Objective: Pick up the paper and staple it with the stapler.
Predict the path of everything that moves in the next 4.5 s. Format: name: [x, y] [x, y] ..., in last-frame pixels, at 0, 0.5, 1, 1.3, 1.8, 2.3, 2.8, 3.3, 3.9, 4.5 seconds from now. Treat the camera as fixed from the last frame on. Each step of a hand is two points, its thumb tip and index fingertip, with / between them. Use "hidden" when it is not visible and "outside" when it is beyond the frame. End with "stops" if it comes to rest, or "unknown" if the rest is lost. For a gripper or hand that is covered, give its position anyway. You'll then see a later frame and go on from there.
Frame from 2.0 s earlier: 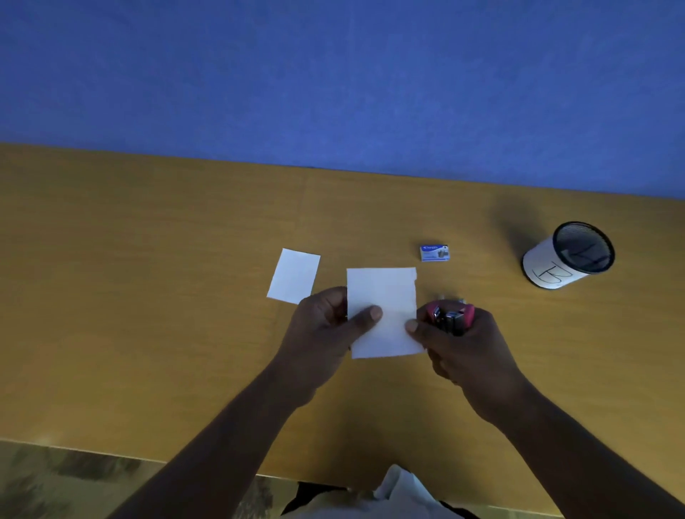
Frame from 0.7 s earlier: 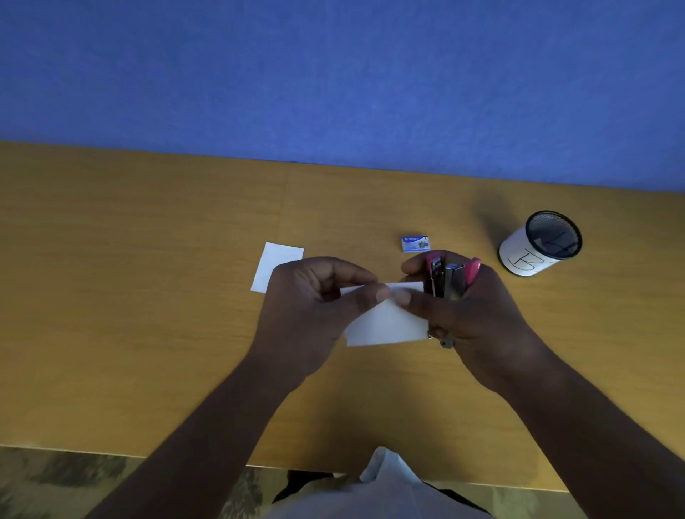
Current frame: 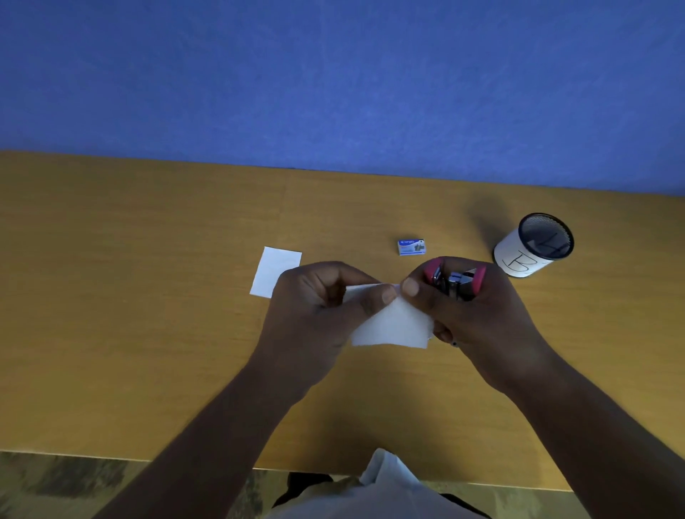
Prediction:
white paper slip: [390, 319] [400, 318] [386, 284] [377, 256] [376, 253] [383, 261] [388, 255] [378, 250] [340, 247] [333, 243]
pink-tipped stapler: [455, 284] [465, 279] [475, 258] [479, 255] [434, 283] [422, 292] [423, 290] [415, 294] [379, 277] [371, 289]
left hand: [389, 289]/[387, 292] [392, 281]/[395, 282] [379, 245]/[381, 253] [385, 254]/[394, 253] [373, 233]/[375, 247] [381, 237]/[379, 257] [383, 236]/[388, 254] [366, 239]/[377, 253] [329, 238]/[341, 247] [323, 238]/[334, 244]
right hand: [402, 283]/[407, 300] [406, 286]/[414, 297] [410, 261]/[426, 284] [419, 251]/[430, 278] [426, 238]/[393, 268] [394, 280]/[386, 283] [398, 268]/[398, 293] [385, 275]/[374, 274] [360, 292]/[369, 263] [363, 298]/[370, 283]

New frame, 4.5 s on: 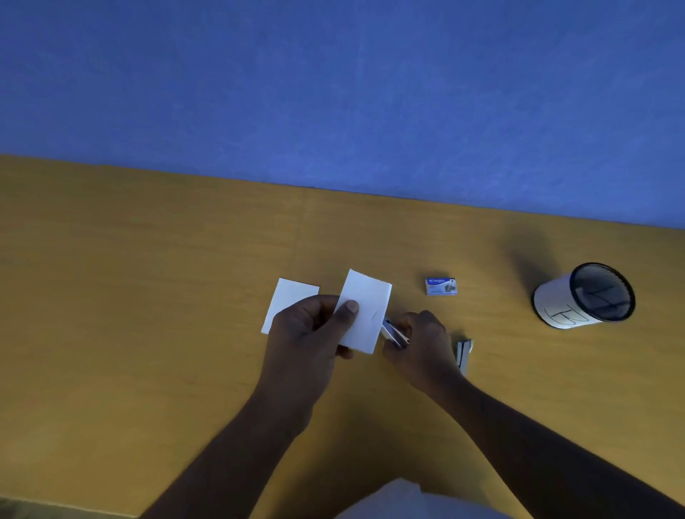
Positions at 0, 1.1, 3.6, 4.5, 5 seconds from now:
white paper slip: [363, 310] [370, 336] hidden hidden [471, 498]
pink-tipped stapler: [395, 335] [387, 354] hidden hidden hidden
left hand: [351, 303]/[364, 313] [359, 325]/[375, 338] unknown
right hand: [386, 346]/[394, 327] [370, 356]/[406, 336] unknown

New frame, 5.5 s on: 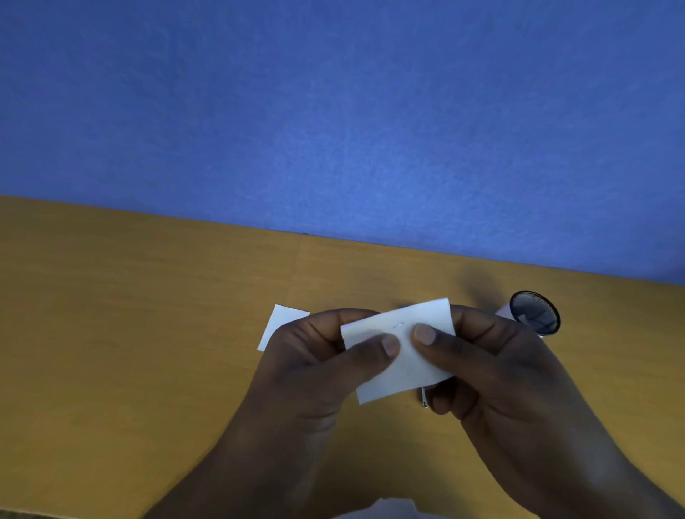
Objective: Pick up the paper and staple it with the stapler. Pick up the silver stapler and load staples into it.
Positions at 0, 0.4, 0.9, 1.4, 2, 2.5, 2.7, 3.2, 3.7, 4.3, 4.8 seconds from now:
white paper slip: [399, 350] [408, 348] [469, 352] [476, 362] [545, 311] [536, 317] [521, 315] stops
silver stapler: [424, 397] [424, 397] [424, 397] [424, 397] [424, 397] [424, 397] [424, 397] [424, 397] [424, 397] [426, 375] [421, 374]
left hand: [393, 335]/[410, 334] [413, 334]/[433, 335] [479, 368]/[454, 365] [455, 342]/[480, 343] [429, 366]/[416, 324] [344, 372]/[342, 345] [335, 374]/[334, 351] [335, 392]/[330, 368] [333, 409]/[319, 372] [339, 415]/[333, 393] [360, 421]/[355, 407]
right hand: [416, 344]/[383, 340] [417, 341]/[400, 332] [479, 339]/[466, 321] [502, 358]/[503, 356] [557, 311]/[565, 307] [548, 302]/[560, 302] [564, 290]/[569, 308] [468, 369]/[470, 371] [444, 410]/[449, 392] [416, 373]/[437, 368] [415, 370]/[428, 361]

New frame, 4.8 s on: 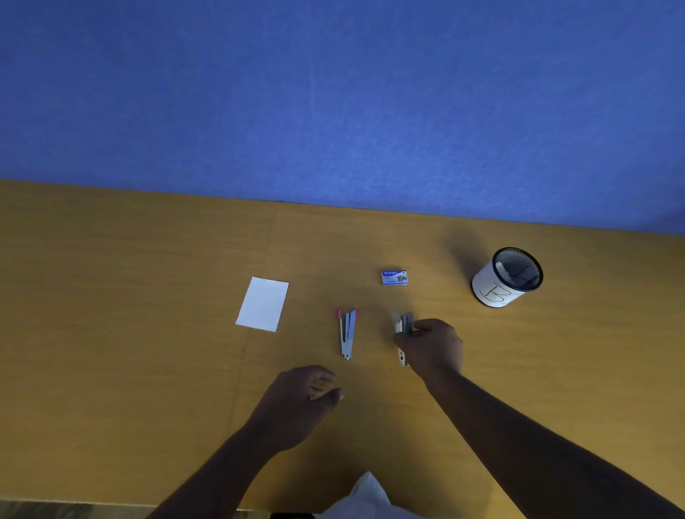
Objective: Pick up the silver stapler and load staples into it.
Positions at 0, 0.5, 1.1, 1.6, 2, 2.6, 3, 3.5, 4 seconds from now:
silver stapler: [405, 337] [372, 347] [366, 350] [369, 342] [376, 333] [377, 335] [385, 311] [355, 356] [362, 383]
left hand: [341, 388]/[337, 374] [361, 310]/[381, 315] [370, 342]/[374, 332] [381, 344]/[377, 339] [401, 340]/[392, 321] [393, 336]/[376, 332] [348, 330]/[318, 335] [375, 312]/[405, 355] [386, 309]/[408, 356]
right hand: [397, 334]/[411, 323] [383, 333]/[348, 336] [381, 329]/[343, 336] [384, 310]/[360, 336] [392, 298]/[385, 320] [385, 295]/[376, 319] [458, 254]/[438, 273] [434, 260]/[393, 293] [401, 281]/[401, 288]

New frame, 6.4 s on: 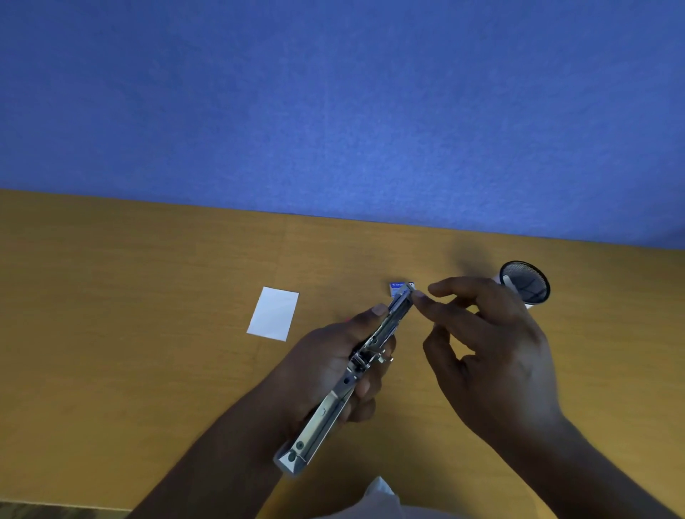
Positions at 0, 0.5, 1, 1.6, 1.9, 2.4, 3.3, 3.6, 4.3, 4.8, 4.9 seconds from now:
silver stapler: [351, 375] [350, 373] [349, 371] [434, 343] [376, 356] [364, 354] [351, 350] [347, 348] [359, 344] [394, 350] [400, 352]

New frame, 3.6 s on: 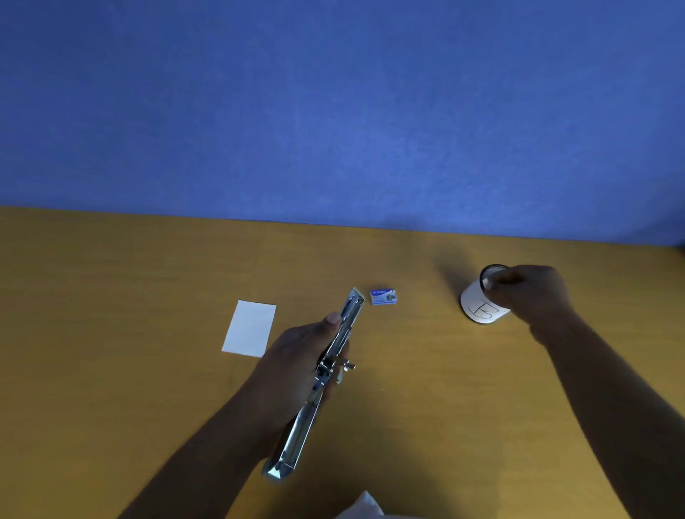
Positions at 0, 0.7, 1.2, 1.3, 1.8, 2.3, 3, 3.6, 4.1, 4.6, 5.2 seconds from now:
silver stapler: [320, 378] [335, 368] [372, 372] [379, 372] [373, 401] [364, 400] stops
blue staple box: [383, 296] [383, 296] [383, 296] [383, 296] [383, 296] [383, 296] [385, 303] [361, 362] [363, 352] [342, 367] [335, 373]
left hand: [338, 313]/[347, 339] [362, 327]/[367, 365] [368, 338]/[375, 375] [363, 360]/[365, 380] [340, 405]/[341, 388] [326, 411]/[319, 384] [299, 398]/[302, 387] [353, 373]/[342, 353] [353, 364]/[349, 338] [363, 382]/[359, 345] [362, 387]/[349, 345]
right hand: [490, 293]/[485, 288] [464, 276]/[460, 255] [421, 364]/[413, 351] [426, 371]/[421, 359] [413, 409]/[409, 399] [400, 386]/[407, 374] [391, 314]/[393, 299] [372, 381]/[370, 353] [378, 370]/[374, 335] [367, 388]/[372, 352] [370, 363]/[371, 360]

